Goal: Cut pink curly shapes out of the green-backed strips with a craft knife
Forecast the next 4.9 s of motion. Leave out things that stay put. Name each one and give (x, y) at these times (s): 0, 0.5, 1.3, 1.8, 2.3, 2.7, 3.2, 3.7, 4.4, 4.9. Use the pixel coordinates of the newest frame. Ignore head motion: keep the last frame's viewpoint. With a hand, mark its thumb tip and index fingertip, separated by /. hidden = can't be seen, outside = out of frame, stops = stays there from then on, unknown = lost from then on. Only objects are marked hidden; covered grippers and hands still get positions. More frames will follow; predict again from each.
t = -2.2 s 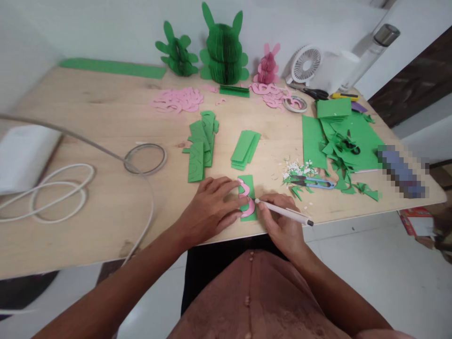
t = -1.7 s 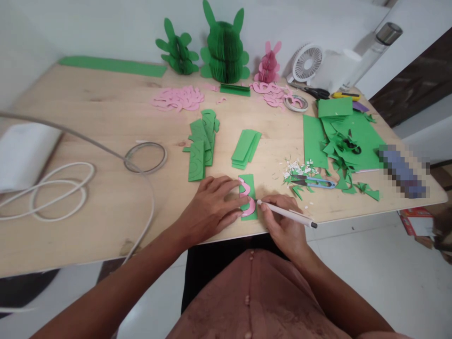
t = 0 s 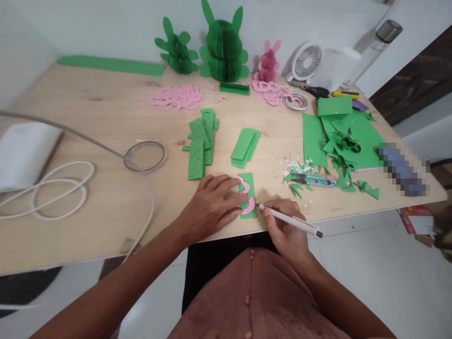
white pen with black tip: (290, 219) (284, 225) (278, 231) (292, 207) stops
right hand: (266, 210)/(263, 213) (262, 213)/(254, 205) (260, 215)/(252, 208) (267, 207)/(266, 206) stops

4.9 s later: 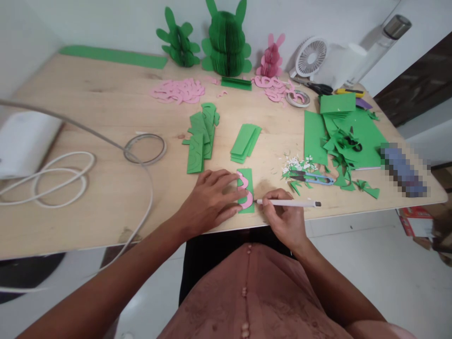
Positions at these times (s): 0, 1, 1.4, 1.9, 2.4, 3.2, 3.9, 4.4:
white pen with black tip: (287, 202) (288, 202) (289, 201) (291, 201) (286, 210) (275, 226) (274, 225) (272, 227)
right hand: (265, 200)/(263, 205) (265, 198)/(264, 202) (265, 198)/(264, 202) (266, 199)/(265, 202) (263, 203)/(258, 196) (260, 206)/(251, 200) stops

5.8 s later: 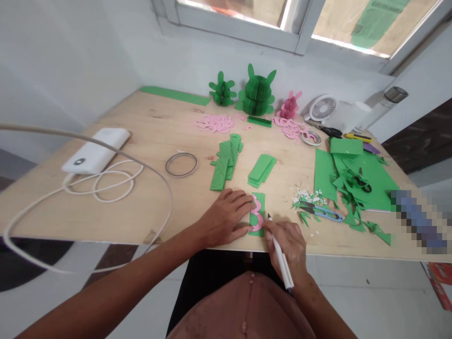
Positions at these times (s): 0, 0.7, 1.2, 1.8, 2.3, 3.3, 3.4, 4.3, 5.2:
white pen with black tip: (280, 253) (281, 254) (280, 254) (280, 254) (281, 254) (286, 248) (291, 240) (282, 205) (273, 216)
left hand: (252, 227)/(257, 209) (251, 227)/(257, 209) (252, 227)/(257, 210) (252, 227)/(256, 210) (252, 227)/(256, 211) (252, 227)/(251, 213) stops
right hand: (269, 232)/(263, 225) (268, 232)/(263, 224) (269, 232)/(263, 224) (268, 232)/(262, 223) (269, 232)/(262, 223) (271, 230)/(264, 221) (273, 224)/(265, 215) (264, 201)/(264, 203) (261, 207)/(255, 206)

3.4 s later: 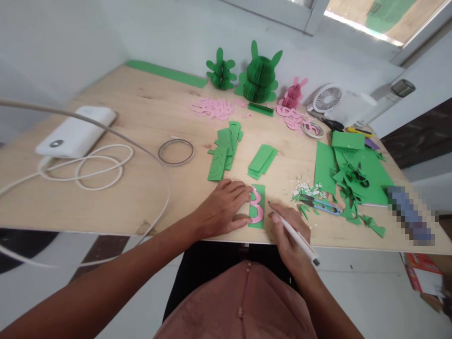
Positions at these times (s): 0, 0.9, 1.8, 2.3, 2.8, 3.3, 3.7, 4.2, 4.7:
white pen with black tip: (293, 234) (284, 198) (274, 209) (269, 221) (266, 223) (266, 222) (267, 222) (286, 204) (281, 200)
right hand: (274, 217)/(266, 208) (265, 194)/(265, 195) (261, 200)/(256, 199) (259, 205)/(254, 198) (260, 209)/(252, 200) (260, 208)/(253, 200) (261, 207)/(253, 200) (267, 197)/(262, 192) (265, 196)/(264, 197)

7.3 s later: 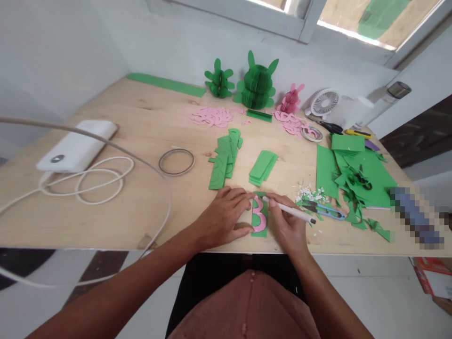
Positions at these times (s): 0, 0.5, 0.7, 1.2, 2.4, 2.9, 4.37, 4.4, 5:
right hand: (271, 202)/(265, 199) (268, 202)/(267, 203) (267, 202)/(266, 202) (266, 202)/(265, 202) (265, 202)/(264, 203) (267, 204)/(265, 206) (268, 209)/(267, 210) stops

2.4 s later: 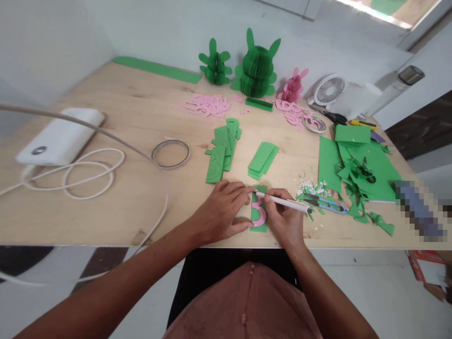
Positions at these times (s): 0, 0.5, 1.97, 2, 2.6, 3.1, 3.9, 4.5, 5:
white pen with black tip: (282, 202) (284, 204) (285, 208) (285, 208) (286, 212) (286, 214) (288, 216) (292, 210) (288, 207)
right hand: (265, 197)/(265, 197) (267, 198)/(266, 200) (269, 203)/(267, 205) (269, 203)/(267, 205) (269, 205)/(267, 207) (270, 206)/(268, 209) (270, 208)/(268, 210) (272, 203)/(271, 206) (269, 202)/(267, 204)

